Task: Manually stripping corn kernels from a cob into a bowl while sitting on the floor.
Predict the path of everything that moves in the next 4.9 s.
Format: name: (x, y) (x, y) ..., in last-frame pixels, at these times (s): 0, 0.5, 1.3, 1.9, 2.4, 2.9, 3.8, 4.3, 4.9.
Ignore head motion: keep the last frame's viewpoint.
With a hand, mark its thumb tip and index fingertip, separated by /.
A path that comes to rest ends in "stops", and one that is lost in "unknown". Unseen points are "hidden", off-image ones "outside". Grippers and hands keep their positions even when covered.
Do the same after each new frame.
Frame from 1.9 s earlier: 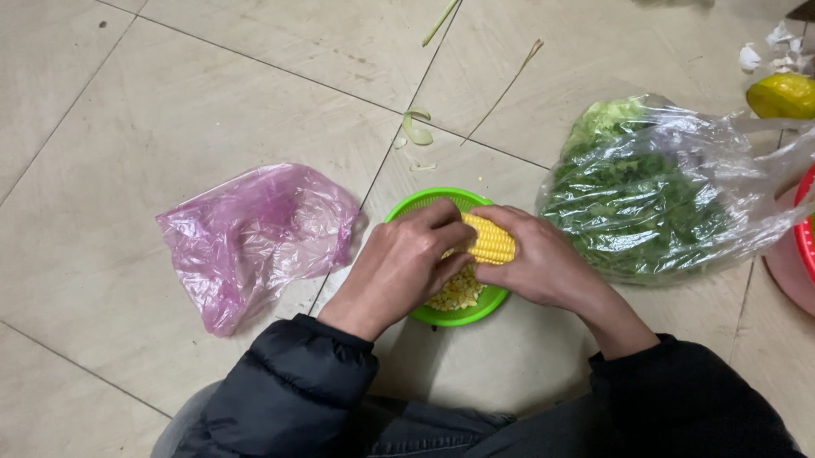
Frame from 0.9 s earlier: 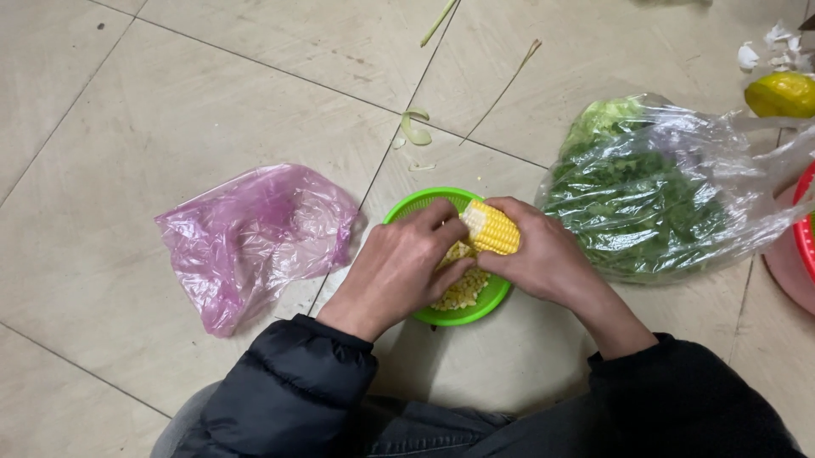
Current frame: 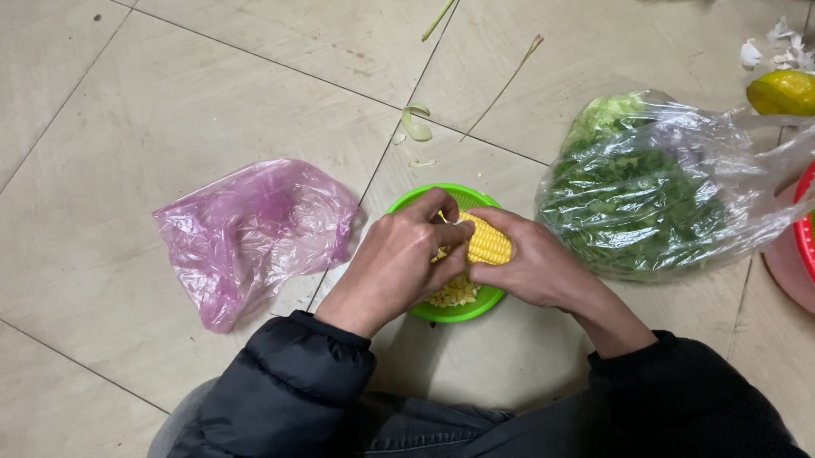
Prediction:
yellow corn cob: (483, 239) (484, 230) (484, 232) (481, 231) (480, 240) (491, 215) (484, 224) (480, 235) (480, 243)
left hand: (462, 250)/(462, 248) (458, 240)/(450, 240) (461, 235)/(460, 233) (474, 235)/(461, 221) (455, 234)/(453, 231) (463, 244)/(455, 246) (458, 222)/(466, 220) (474, 234)/(466, 217) (461, 240)/(458, 235)
right hand: (475, 281)/(466, 219) (471, 266)/(479, 208) (473, 273)/(469, 210) (465, 256)/(470, 201) (464, 276)/(464, 214) (481, 246)/(488, 191) (458, 261)/(470, 200) (460, 262)/(464, 205) (461, 279)/(463, 214)

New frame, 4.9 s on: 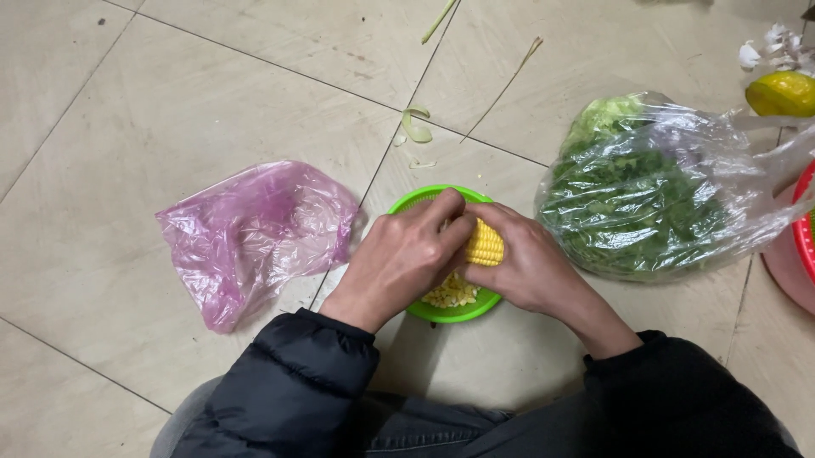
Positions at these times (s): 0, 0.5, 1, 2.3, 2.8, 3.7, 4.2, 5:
yellow corn cob: (479, 242) (482, 224) (478, 238) (481, 238) (494, 217) (482, 239) (487, 221) (479, 240)
left hand: (460, 239)/(456, 234) (460, 234)/(448, 232) (465, 233)/(462, 231) (460, 241)/(459, 243) (461, 243)/(445, 245) (463, 247)/(456, 243) (464, 251)/(457, 242) (470, 253)/(463, 243)
right hand: (460, 277)/(462, 214) (468, 257)/(478, 199) (459, 275)/(466, 212) (466, 280)/(464, 217) (481, 254)/(498, 198) (474, 271)/(466, 213) (473, 273)/(468, 215) (462, 276)/(459, 215)

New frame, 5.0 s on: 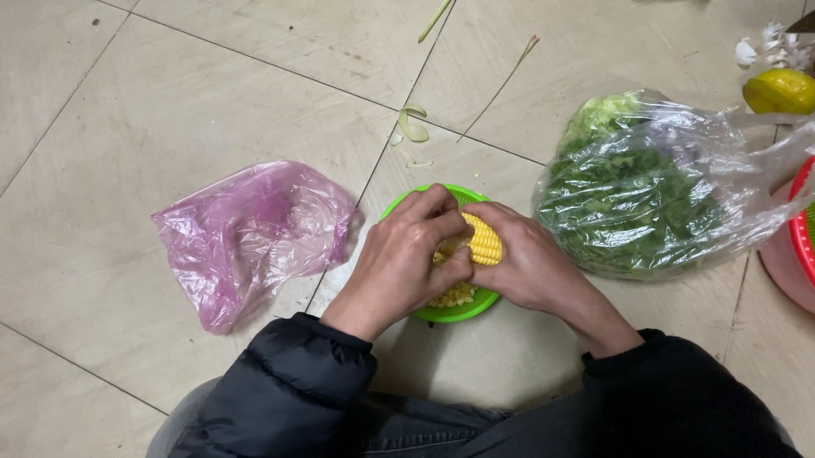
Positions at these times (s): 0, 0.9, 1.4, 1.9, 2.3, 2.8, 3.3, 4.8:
yellow corn cob: (478, 239) (478, 238) (477, 231) (475, 233) (475, 236) (479, 221) (473, 239) (490, 212)
left hand: (468, 253)/(461, 242) (464, 235)/(461, 236) (456, 229)/(452, 233) (468, 235)/(450, 232) (460, 225)/(447, 229) (461, 237)/(446, 233) (464, 227)/(457, 220) (440, 246)/(448, 243)
right hand: (461, 275)/(457, 214) (462, 270)/(460, 212) (461, 266)/(471, 203) (462, 263)/(464, 206) (456, 261)/(459, 209) (477, 250)/(478, 191) (459, 266)/(457, 209) (467, 249)/(494, 195)

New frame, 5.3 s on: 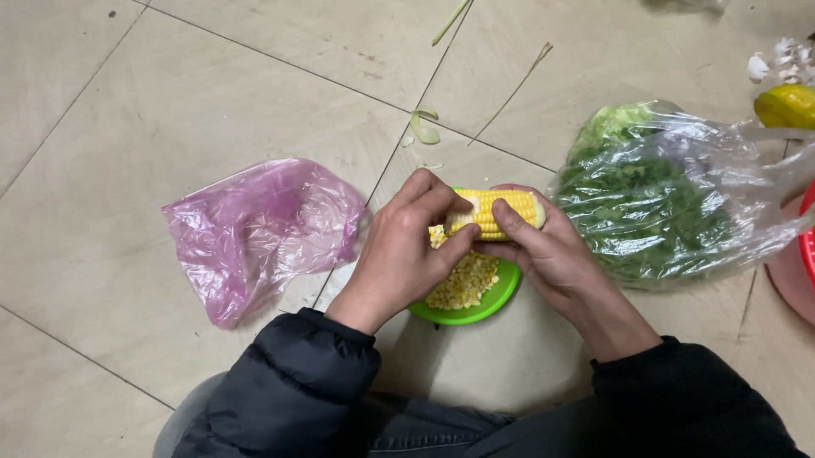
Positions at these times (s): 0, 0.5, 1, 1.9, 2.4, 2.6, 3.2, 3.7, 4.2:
left hand: (471, 233)/(464, 213) (457, 235)/(456, 221) (460, 233)/(453, 234) (474, 259)/(472, 255) (462, 261)/(458, 260) (480, 239)/(469, 235) (487, 239)/(477, 235) (469, 223)/(468, 228) (470, 227)/(464, 234)
right hand: (493, 204)/(490, 191) (482, 213)/(483, 192) (495, 197)/(491, 199) (543, 174)/(489, 204) (526, 184)/(511, 196) (522, 184)/(511, 191) (501, 202)/(497, 198) stops

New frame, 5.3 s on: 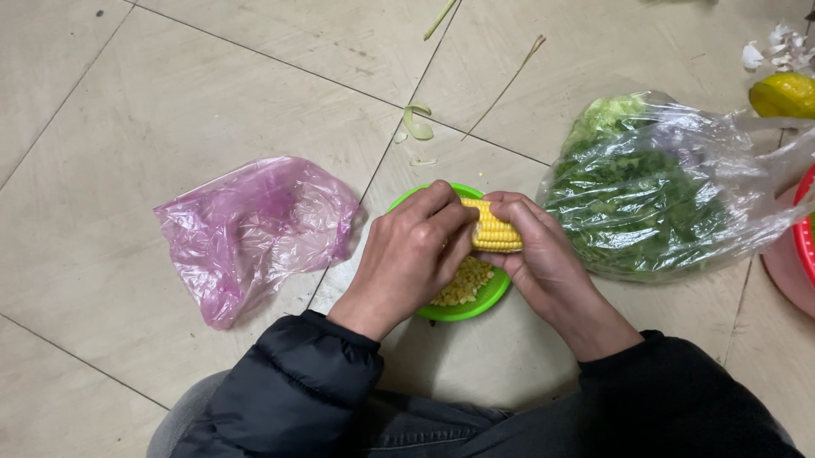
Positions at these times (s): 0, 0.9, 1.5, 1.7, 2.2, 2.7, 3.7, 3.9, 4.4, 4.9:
left hand: (470, 222)/(469, 222) (470, 220)/(458, 222) (461, 222)/(454, 223) (474, 237)/(454, 232) (465, 216)/(462, 208) (456, 212)/(456, 221) (471, 225)/(462, 216) (468, 223)/(463, 216) (464, 224)/(455, 223) (477, 229)/(470, 221)
right hand: (496, 207)/(486, 200) (490, 214)/(487, 194) (498, 207)/(494, 191) (504, 206)/(507, 182) (488, 218)/(486, 194) (494, 211)/(487, 193) (490, 225)/(481, 200) (491, 223)/(482, 199) (496, 212)/(490, 191) (497, 216)/(483, 197)

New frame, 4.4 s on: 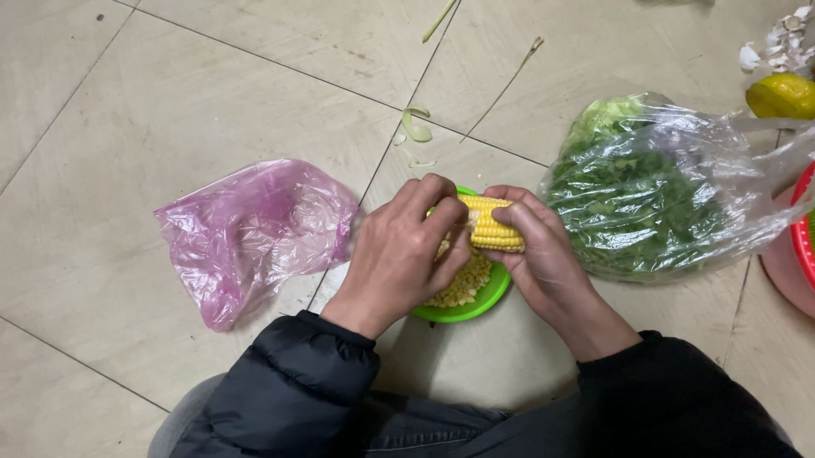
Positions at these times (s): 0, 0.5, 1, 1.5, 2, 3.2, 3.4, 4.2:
left hand: (462, 224)/(453, 223) (476, 229)/(468, 221) (471, 225)/(466, 229) (468, 236)/(455, 234) (480, 233)/(466, 237) (470, 245)/(473, 237) (469, 240)/(467, 242) (481, 243)/(472, 233)

